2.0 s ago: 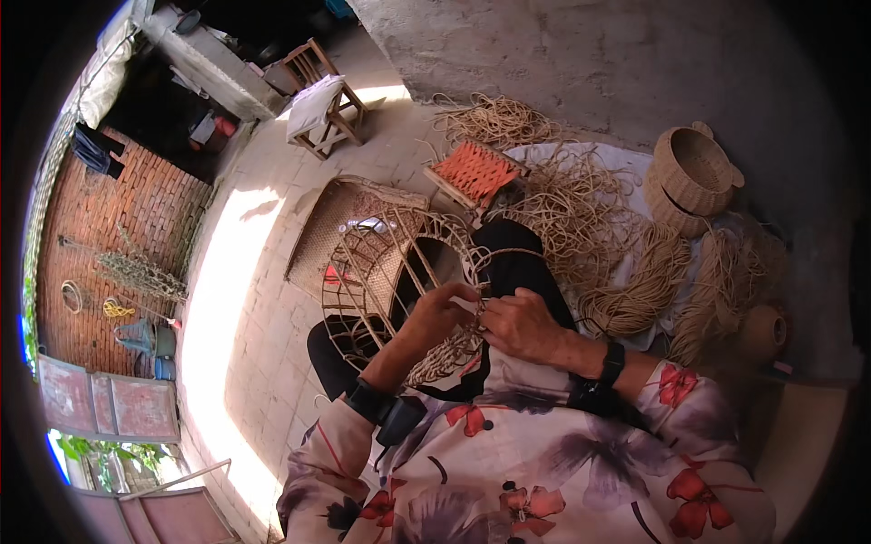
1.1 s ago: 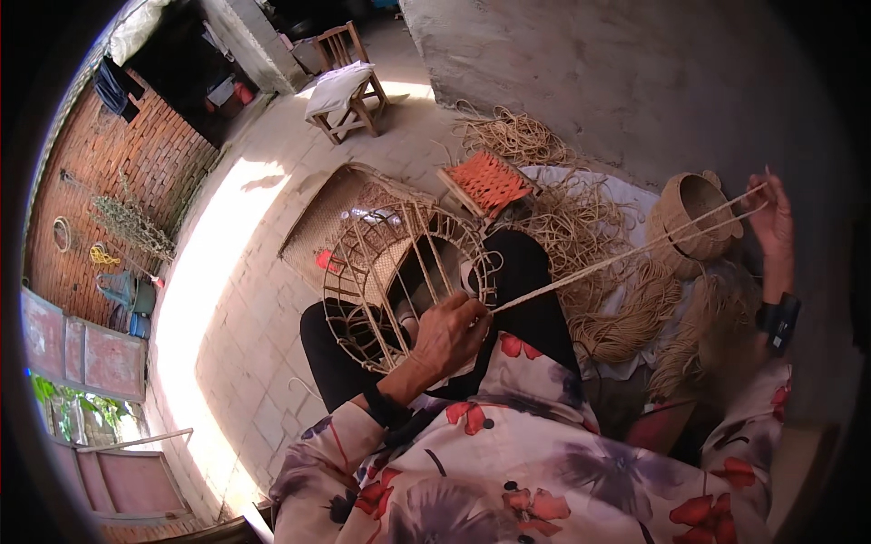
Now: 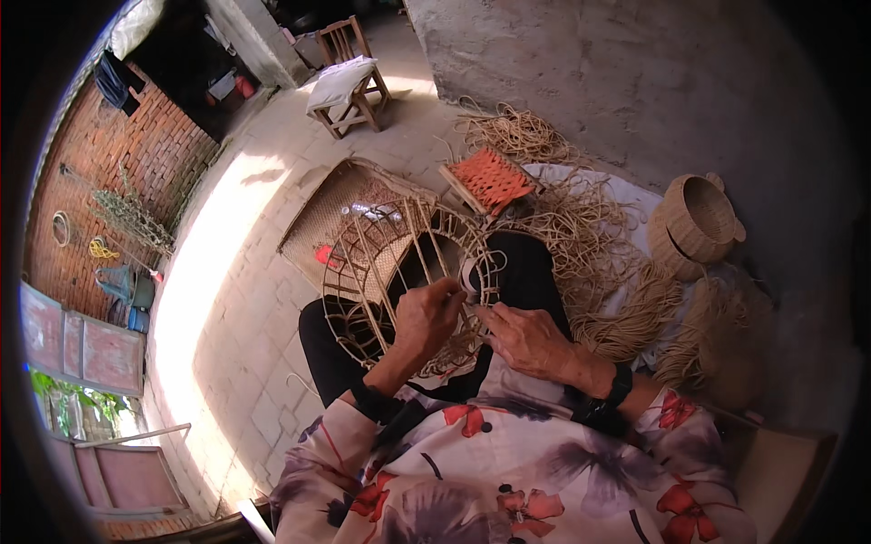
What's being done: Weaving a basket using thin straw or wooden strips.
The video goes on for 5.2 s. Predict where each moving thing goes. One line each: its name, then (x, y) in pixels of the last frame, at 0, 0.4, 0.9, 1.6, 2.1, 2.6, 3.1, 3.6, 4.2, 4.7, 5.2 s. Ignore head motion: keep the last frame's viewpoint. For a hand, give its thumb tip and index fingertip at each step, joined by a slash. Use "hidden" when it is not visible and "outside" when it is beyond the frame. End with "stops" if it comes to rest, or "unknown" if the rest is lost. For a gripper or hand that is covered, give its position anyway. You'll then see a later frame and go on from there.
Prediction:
long twisted straw strand: (472, 307) (472, 310) (474, 308) (420, 325) (437, 293) (439, 314) (363, 337) (379, 276) (336, 361) (337, 408) (322, 415)
left hand: (461, 297)/(455, 293) (463, 310)/(472, 282) (457, 316)/(473, 281) (387, 324)/(402, 325) (423, 281)/(428, 265) (435, 319)/(441, 296) (336, 360)/(350, 350) (366, 288)/(358, 263) (307, 389)/(312, 373) (272, 450)/(265, 446) (381, 377)/(376, 375)
right hand: (491, 341)/(479, 311) (483, 346)/(485, 327) (484, 343)/(479, 326) (469, 349)/(446, 335) (453, 364)/(446, 340) (450, 362)/(449, 344) (435, 367)/(412, 353) (428, 381)/(418, 360) (431, 377)/(426, 356) (426, 363)/(418, 348) (437, 319)/(423, 300)

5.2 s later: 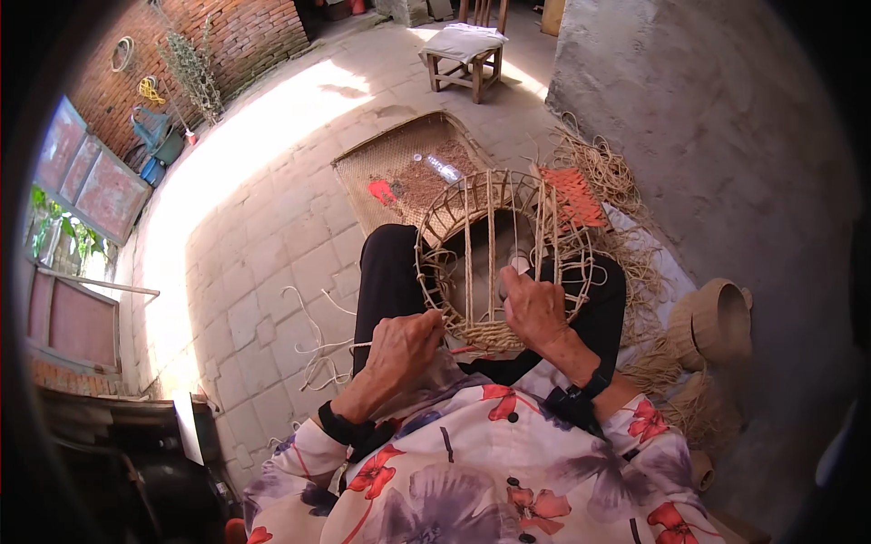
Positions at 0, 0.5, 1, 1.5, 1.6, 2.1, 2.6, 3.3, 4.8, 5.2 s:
long twisted straw strand: (357, 345) (354, 344) (360, 345) (358, 346) (359, 346) (363, 350) (447, 317) (436, 363) (219, 238) (454, 158)
left hand: (442, 330)/(435, 326) (434, 338)/(425, 341) (437, 359)/(432, 353) (435, 362)/(429, 355) (436, 361)/(430, 355) (440, 358)/(435, 353) (439, 327)/(439, 321) (445, 338)/(450, 323) (168, 216)/(165, 223) (424, 215)/(429, 209)
right hand: (512, 298)/(508, 275) (505, 294)/(507, 284) (481, 350)/(488, 331) (481, 332)/(472, 329) (481, 331)/(473, 327) (466, 344)/(470, 330) (462, 340)/(465, 329) (468, 332)/(475, 326) (442, 336)/(449, 337) (483, 170)/(478, 195)

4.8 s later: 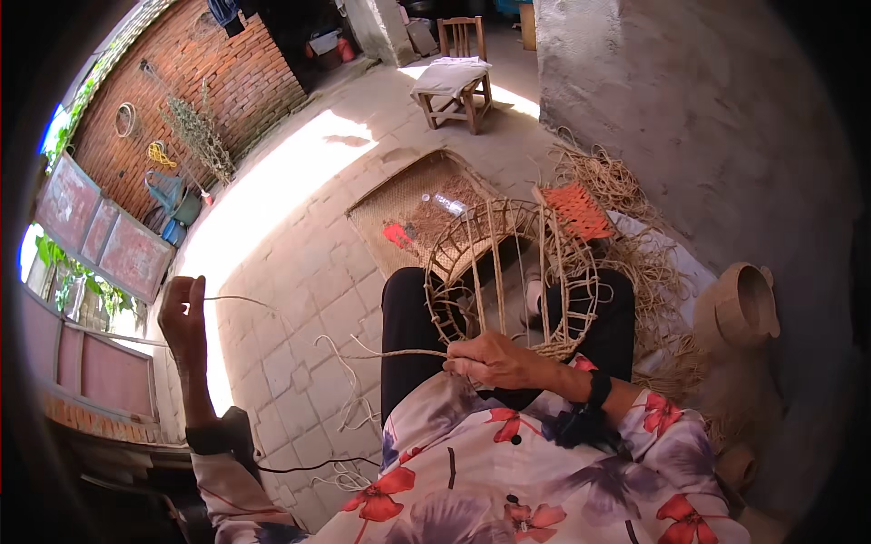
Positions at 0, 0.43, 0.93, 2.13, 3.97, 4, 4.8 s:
long twisted straw strand: (245, 299) (443, 203) (412, 205) (279, 281) (373, 399) stops
left hand: (196, 283)/(195, 289) (424, 259)/(429, 253) (442, 234)/(442, 243) (459, 347)/(467, 342) (476, 368)/(477, 357) (476, 369)/(477, 357) (471, 362)/(466, 353)
right hand: (450, 369)/(459, 368) (469, 211)/(469, 234) (432, 214)/(442, 212) (354, 308)/(367, 309) (480, 354)/(465, 355) (481, 354)/(465, 358) (468, 345)/(461, 326)

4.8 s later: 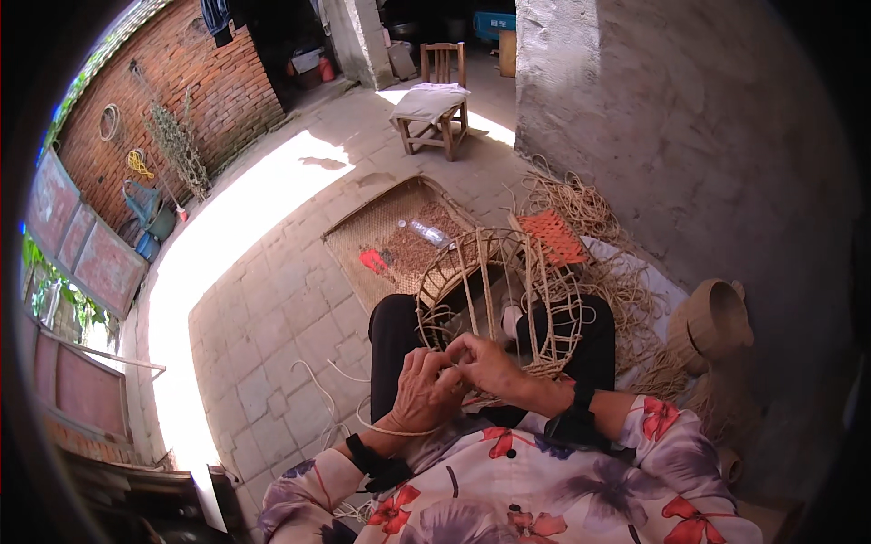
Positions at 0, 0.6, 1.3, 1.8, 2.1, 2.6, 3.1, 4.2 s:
long twisted straw strand: (367, 424) (553, 312) (601, 338) (486, 326) (544, 325) (502, 326) (478, 340) (501, 338)
left hand: (461, 388)/(456, 378) (453, 378)/(448, 368) (482, 376)/(479, 364) (507, 270)/(500, 283) (556, 309)/(550, 306) (476, 371)/(470, 371) (478, 377)/(472, 376) (503, 363)/(500, 360)
right hand: (455, 371)/(448, 352) (624, 232)/(588, 255) (667, 232)/(626, 233) (606, 319)/(597, 329) (514, 343)/(502, 362) (520, 306)/(512, 314) (485, 347)/(482, 328) (514, 350)/(504, 339)

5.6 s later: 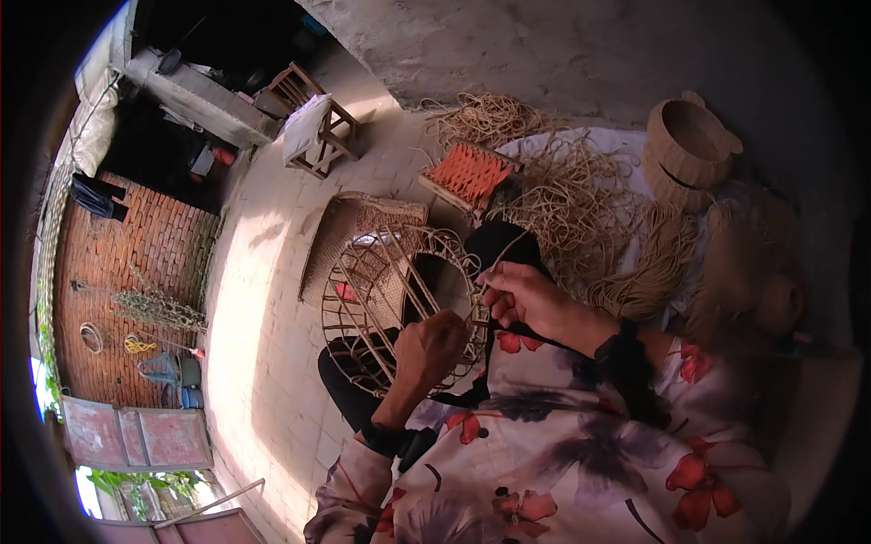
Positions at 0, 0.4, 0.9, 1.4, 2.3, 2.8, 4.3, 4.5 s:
long twisted straw strand: (506, 249) (478, 237) (476, 307) (486, 320) (574, 114) (434, 246) (431, 244) (426, 242)
left hand: (463, 327)/(455, 326) (464, 331)/(462, 328) (463, 338)/(467, 330) (464, 349)/(464, 329) (450, 303)/(443, 304) (420, 219)/(415, 218) (428, 221)/(433, 215) (429, 223)/(437, 209)
right hand: (488, 276)/(484, 286) (463, 291)/(461, 284) (495, 345)/(484, 333) (494, 322)/(506, 327) (681, 61)/(674, 90) (570, 237)/(570, 246) (441, 246)/(430, 230) (432, 236)/(430, 229)

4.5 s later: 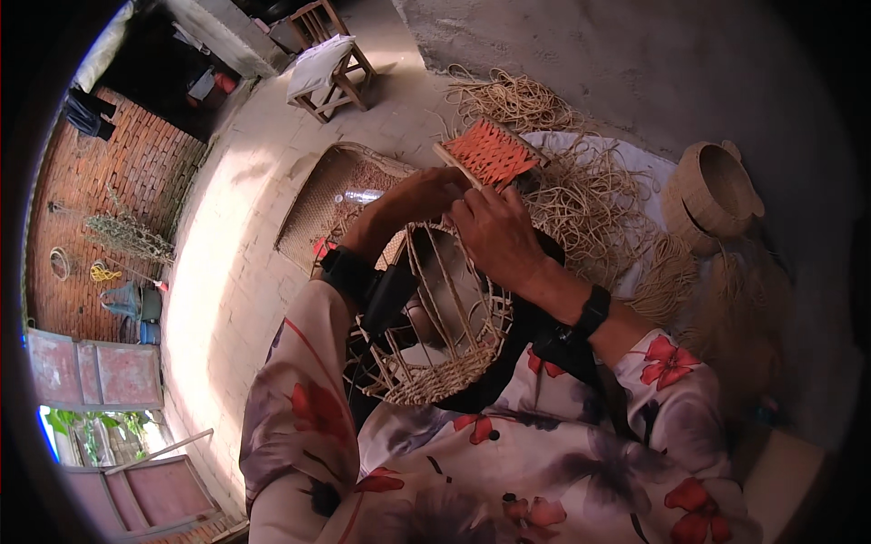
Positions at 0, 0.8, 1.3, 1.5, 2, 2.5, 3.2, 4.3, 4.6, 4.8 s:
long twisted straw strand: (450, 228) (454, 224) (473, 233) (489, 283) (536, 303) (531, 308) (517, 353) (503, 321) (498, 319) (494, 328)
left hand: (456, 206)/(467, 192) (459, 205)/(468, 193) (461, 205)/(460, 195) (440, 204)/(438, 188) (486, 342)/(491, 325) (488, 333)/(489, 316) (482, 328)/(493, 309) (466, 323)/(477, 297) (474, 323)/(478, 302) (474, 321)/(471, 303)
right hand: (463, 226)/(463, 219) (451, 217)/(466, 213) (483, 251)/(483, 245) (520, 338)/(524, 334) (525, 380)/(522, 372) (517, 387)/(519, 376) (531, 336)/(532, 330) (516, 337)/(519, 330) (513, 338)/(511, 325) (508, 349)/(497, 334)

